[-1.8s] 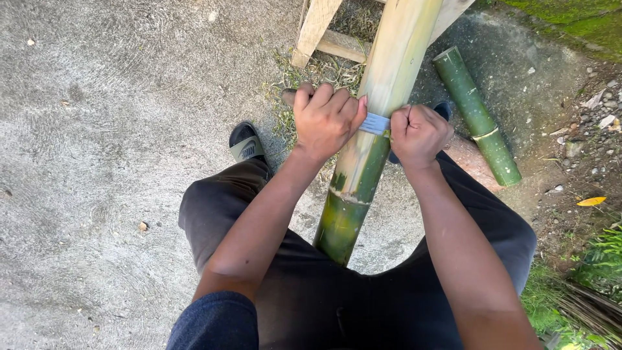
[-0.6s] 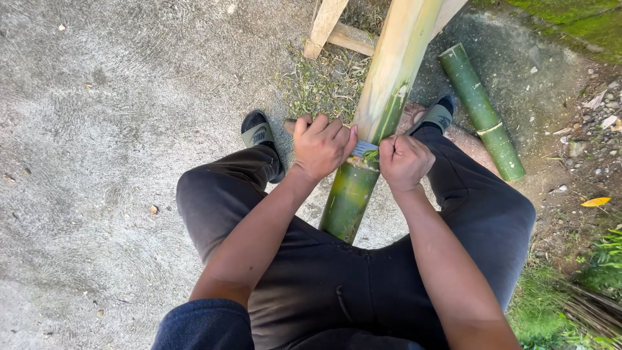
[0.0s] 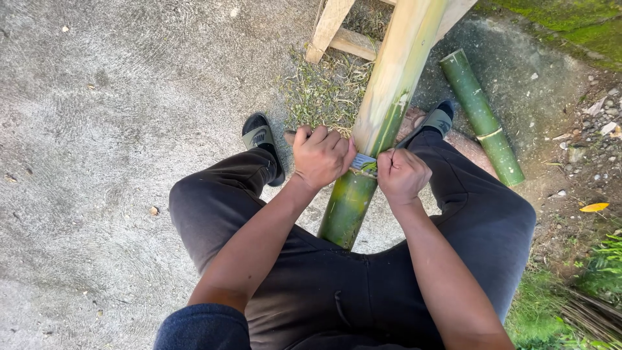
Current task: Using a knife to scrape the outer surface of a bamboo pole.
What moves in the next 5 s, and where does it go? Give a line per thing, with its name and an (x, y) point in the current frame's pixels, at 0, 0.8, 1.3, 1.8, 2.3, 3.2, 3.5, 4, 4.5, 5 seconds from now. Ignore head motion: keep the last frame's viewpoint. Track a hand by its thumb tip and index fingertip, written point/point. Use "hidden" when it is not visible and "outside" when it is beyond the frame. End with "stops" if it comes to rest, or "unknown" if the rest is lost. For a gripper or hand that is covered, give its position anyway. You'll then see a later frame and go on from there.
knife with wooden handle: (360, 160) (363, 178) (396, 79) (399, 65) (397, 75) (369, 143) (391, 107) (399, 75) (395, 86) (386, 114)
left hand: (352, 139)/(340, 149) (358, 154)/(345, 164) (393, 75)/(372, 61) (396, 59)/(374, 46) (394, 69)/(373, 57) (366, 141)/(349, 132) (388, 102)/(369, 88) (396, 69)/(373, 57) (392, 84)/(368, 74) (385, 110)/(362, 101)
right hand: (389, 149)/(393, 165) (393, 169)/(391, 184) (433, 57)/(432, 78) (436, 46)/(436, 70) (431, 58)/(432, 77) (399, 132)/(400, 151) (421, 90)/(421, 111) (434, 59)/(435, 78) (425, 71)/(429, 88) (417, 99)/(420, 114)

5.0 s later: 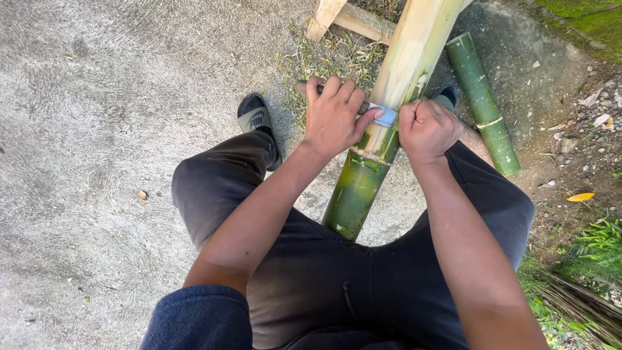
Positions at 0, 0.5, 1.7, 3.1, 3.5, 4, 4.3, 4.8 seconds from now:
knife with wooden handle: (383, 116) (376, 134) (376, 140) (403, 72) (392, 106) (410, 66) (394, 97) (412, 67)
left hand: (382, 113)/(358, 102) (374, 131)/(353, 122) (374, 134)/(354, 125) (401, 65)/(380, 57) (390, 100)/(369, 92) (408, 58)/(387, 47) (390, 90)/(369, 83) (410, 62)/(390, 50)
right hand: (414, 101)/(416, 117) (408, 118)/(411, 135) (406, 128)/(407, 145) (437, 54)/(438, 74) (422, 90)/(422, 108) (449, 50)/(447, 71) (424, 82)/(426, 101) (453, 54)/(449, 73)

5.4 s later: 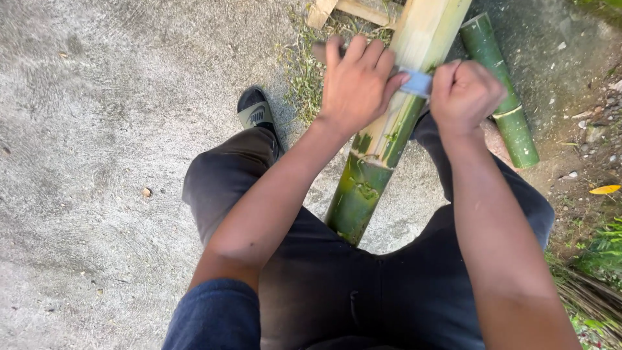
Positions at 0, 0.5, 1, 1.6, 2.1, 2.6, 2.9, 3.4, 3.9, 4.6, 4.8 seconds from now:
knife with wooden handle: (412, 82) (413, 72) (420, 61) (413, 82) (409, 100) (404, 107) (395, 120) (390, 144) (383, 153) (406, 126) (419, 97)
left hand: (408, 78)/(386, 67) (408, 66)/(388, 53) (417, 58)/(394, 44) (411, 77)/(391, 63) (406, 90)/(385, 78) (401, 101)/(381, 89) (391, 118)/(373, 107) (386, 139)/(366, 131) (377, 150)/(358, 141) (406, 117)/(379, 107) (426, 82)/(389, 79)
right hand: (450, 65)/(448, 91) (454, 51)/(455, 78) (470, 45)/(468, 70) (457, 69)/(456, 93) (449, 78)/(448, 100) (442, 89)/(444, 110) (436, 105)/(439, 125) (424, 129)/(427, 149) (418, 140)/(421, 159) (439, 105)/(441, 127) (460, 74)/(459, 100)

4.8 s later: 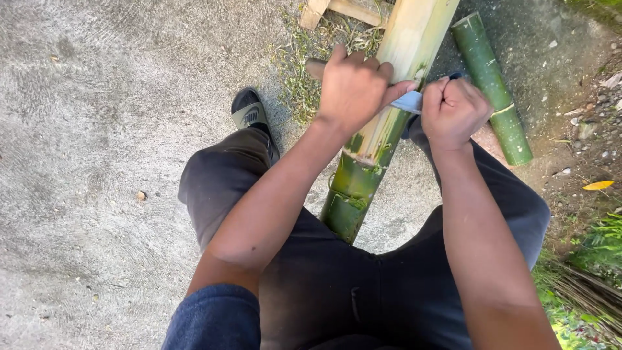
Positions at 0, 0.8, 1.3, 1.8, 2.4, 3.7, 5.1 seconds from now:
knife with wooden handle: (405, 100) (396, 121) (406, 106) (399, 119) (398, 108) (399, 120) (396, 108)
left hand: (411, 86)/(376, 83) (400, 110)/(366, 112) (410, 91)/(375, 91) (400, 109)/(368, 107) (401, 96)/(368, 94) (401, 109)/(368, 106) (397, 97)/(362, 98)
right hand: (445, 77)/(445, 102) (427, 100)/(433, 121) (442, 85)/(441, 107) (431, 102)/(435, 124) (436, 90)/(437, 113) (433, 95)/(437, 117) (431, 89)/(436, 113)

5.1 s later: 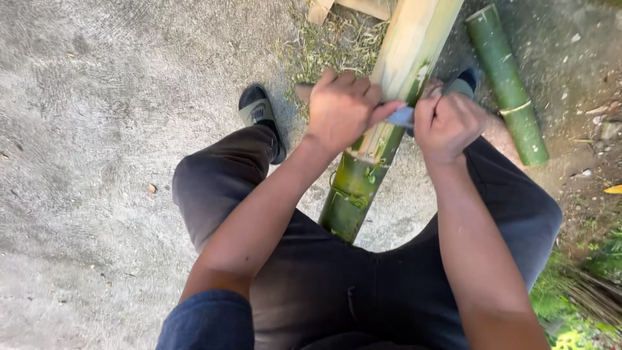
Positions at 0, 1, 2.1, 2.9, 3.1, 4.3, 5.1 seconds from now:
knife with wooden handle: (399, 117) (386, 141) (410, 61) (407, 73) (402, 89) (402, 98) (394, 107)
left hand: (400, 106)/(365, 106) (385, 133)/(357, 129) (412, 42)/(385, 49) (403, 54)/(383, 61) (395, 72)/(376, 78) (413, 93)/(368, 90) (386, 121)/(367, 104)
right hand: (435, 98)/(441, 122) (416, 125)/(418, 142) (445, 36)/(451, 52) (448, 48)/(448, 68) (440, 67)/(441, 87) (434, 67)/(437, 91) (403, 123)/(418, 118)

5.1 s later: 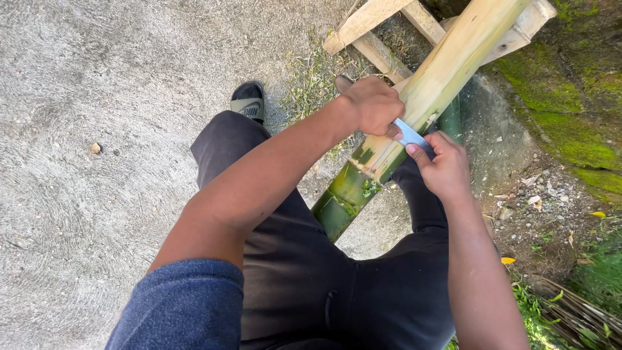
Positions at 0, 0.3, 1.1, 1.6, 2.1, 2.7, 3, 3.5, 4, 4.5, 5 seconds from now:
knife with wooden handle: (405, 131) (406, 132) (397, 146) (389, 156) (382, 157) (379, 159) (377, 163) (380, 156) (373, 168) (391, 151) (382, 164)
left hand: (397, 141)/(382, 122) (398, 140)/(382, 122) (387, 153)/(369, 138) (378, 163)/(359, 148) (371, 161)/(352, 150) (368, 164)/(354, 150) (363, 165)/(352, 153) (368, 161)/(355, 149) (363, 172)/(347, 159) (376, 156)/(362, 145) (370, 168)/(352, 155)
right hand: (409, 147)/(421, 147) (408, 145)/(423, 149) (399, 157)/(414, 159) (391, 167)/(404, 170) (390, 172)/(401, 173) (384, 172)/(397, 174) (382, 177)/(394, 177) (385, 168)/(397, 168) (381, 180)/(394, 183) (396, 164)/(410, 164) (385, 175)/(400, 180)

